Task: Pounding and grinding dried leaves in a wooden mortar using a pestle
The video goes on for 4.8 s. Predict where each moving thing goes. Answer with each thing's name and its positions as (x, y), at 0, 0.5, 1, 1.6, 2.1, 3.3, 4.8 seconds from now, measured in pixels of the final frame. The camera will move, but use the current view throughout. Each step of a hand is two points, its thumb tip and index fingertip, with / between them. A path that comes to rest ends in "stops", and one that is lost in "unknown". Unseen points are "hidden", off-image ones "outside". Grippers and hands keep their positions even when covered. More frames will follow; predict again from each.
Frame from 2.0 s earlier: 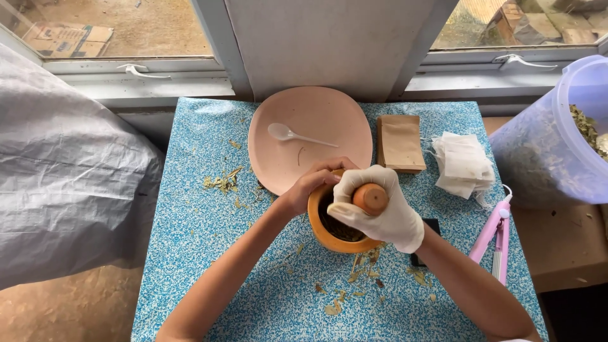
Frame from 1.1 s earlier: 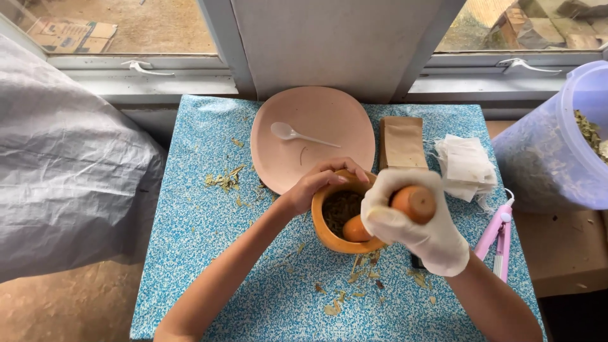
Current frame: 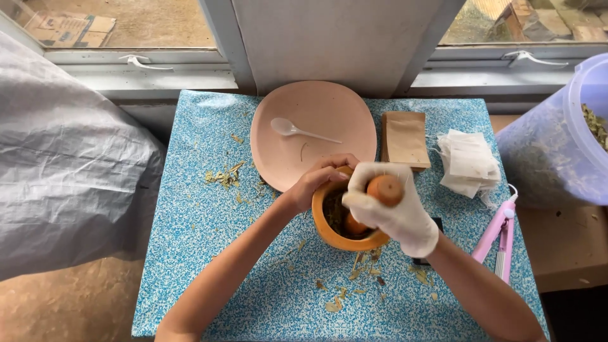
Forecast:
right hand: (344, 196)/(357, 208) (332, 226)/(352, 233) (340, 246)/(369, 251) (334, 204)/(352, 210) (333, 204)/(354, 214) (320, 224)/(338, 222) (340, 206)/(360, 220)

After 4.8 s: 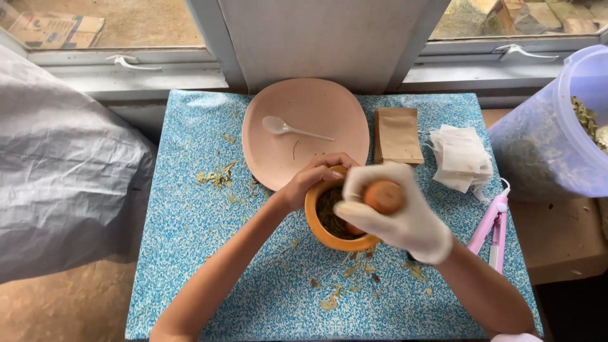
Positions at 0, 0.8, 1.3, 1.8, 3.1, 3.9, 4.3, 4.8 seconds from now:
right hand: (331, 205)/(351, 218) (323, 180)/(339, 194) (325, 179)/(338, 190) (315, 185)/(332, 196) (335, 206)/(352, 215) (309, 206)/(333, 210) (345, 162)/(358, 182) (341, 206)/(358, 210)

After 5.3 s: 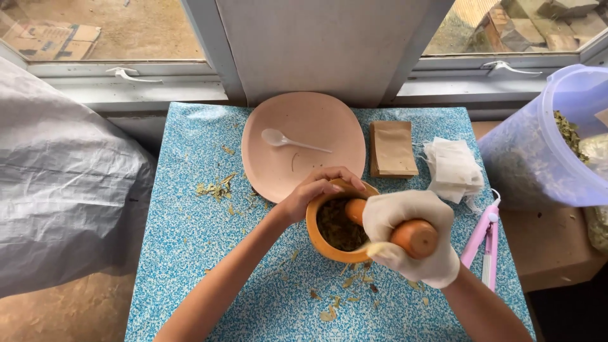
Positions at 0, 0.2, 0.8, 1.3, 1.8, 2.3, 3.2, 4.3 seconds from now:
left hand: (335, 189)/(359, 193) (339, 184)/(365, 182) (336, 182)/(360, 179) (334, 188)/(355, 184) (338, 188)/(359, 184) (336, 190)/(360, 192) (338, 184)/(365, 181) (340, 186)/(367, 186)
right hand: (362, 244)/(382, 248) (340, 236)/(354, 238) (313, 266)/(340, 260) (330, 220)/(347, 227) (341, 219)/(360, 230) (337, 248)/(363, 254) (324, 244)/(352, 250) (344, 231)/(369, 245)

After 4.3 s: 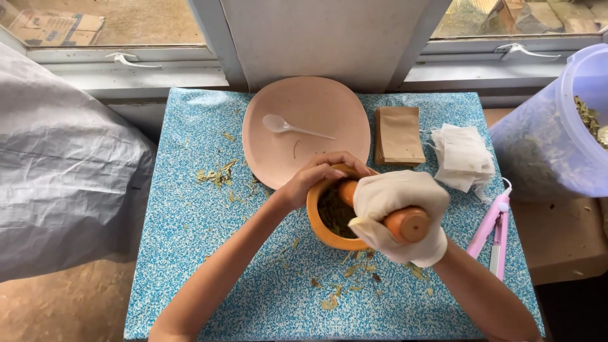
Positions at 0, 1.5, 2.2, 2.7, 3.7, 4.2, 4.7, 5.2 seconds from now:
right hand: (345, 215)/(371, 229) (366, 154)/(377, 181) (330, 208)/(350, 214) (320, 222)/(346, 227) (335, 204)/(359, 213) (331, 215)/(347, 222) (332, 213)/(359, 231) (328, 202)/(348, 217)

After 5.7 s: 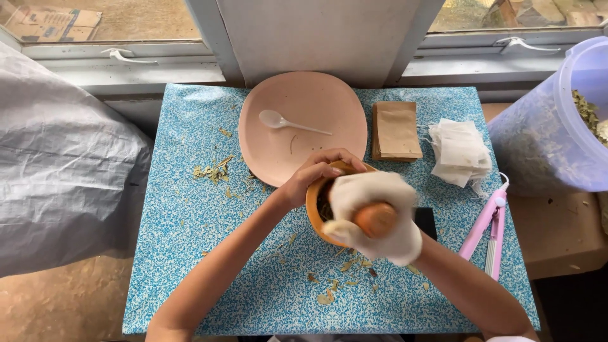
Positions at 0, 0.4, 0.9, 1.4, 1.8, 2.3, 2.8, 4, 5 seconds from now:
left hand: (337, 168)/(362, 164) (339, 168)/(367, 163) (340, 167)/(366, 163) (340, 156)/(360, 136) (346, 153)/(371, 151) (340, 150)/(365, 154) stops
right hand: (323, 212)/(347, 226) (311, 223)/(343, 225) (358, 209)/(377, 212) (344, 191)/(363, 201) (397, 164)/(385, 181) (411, 213)/(382, 215) (370, 201)/(365, 221) (375, 201)/(356, 210) (388, 221)/(369, 223)

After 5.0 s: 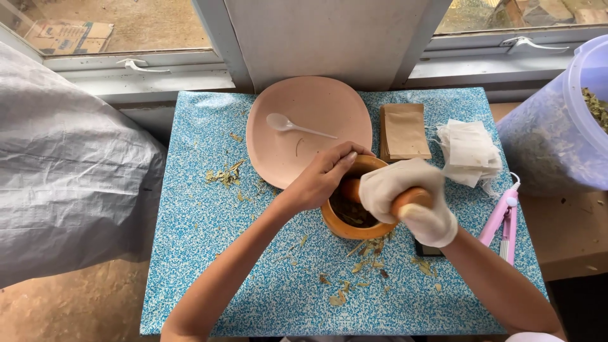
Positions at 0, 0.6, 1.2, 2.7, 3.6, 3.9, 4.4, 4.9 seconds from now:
right hand: (399, 217)/(380, 221) (387, 210)/(376, 211) (425, 196)/(394, 210) (373, 216)/(374, 213) (386, 193)/(383, 204) (389, 215)/(383, 215) (375, 219)/(377, 218) (371, 218)/(371, 220)

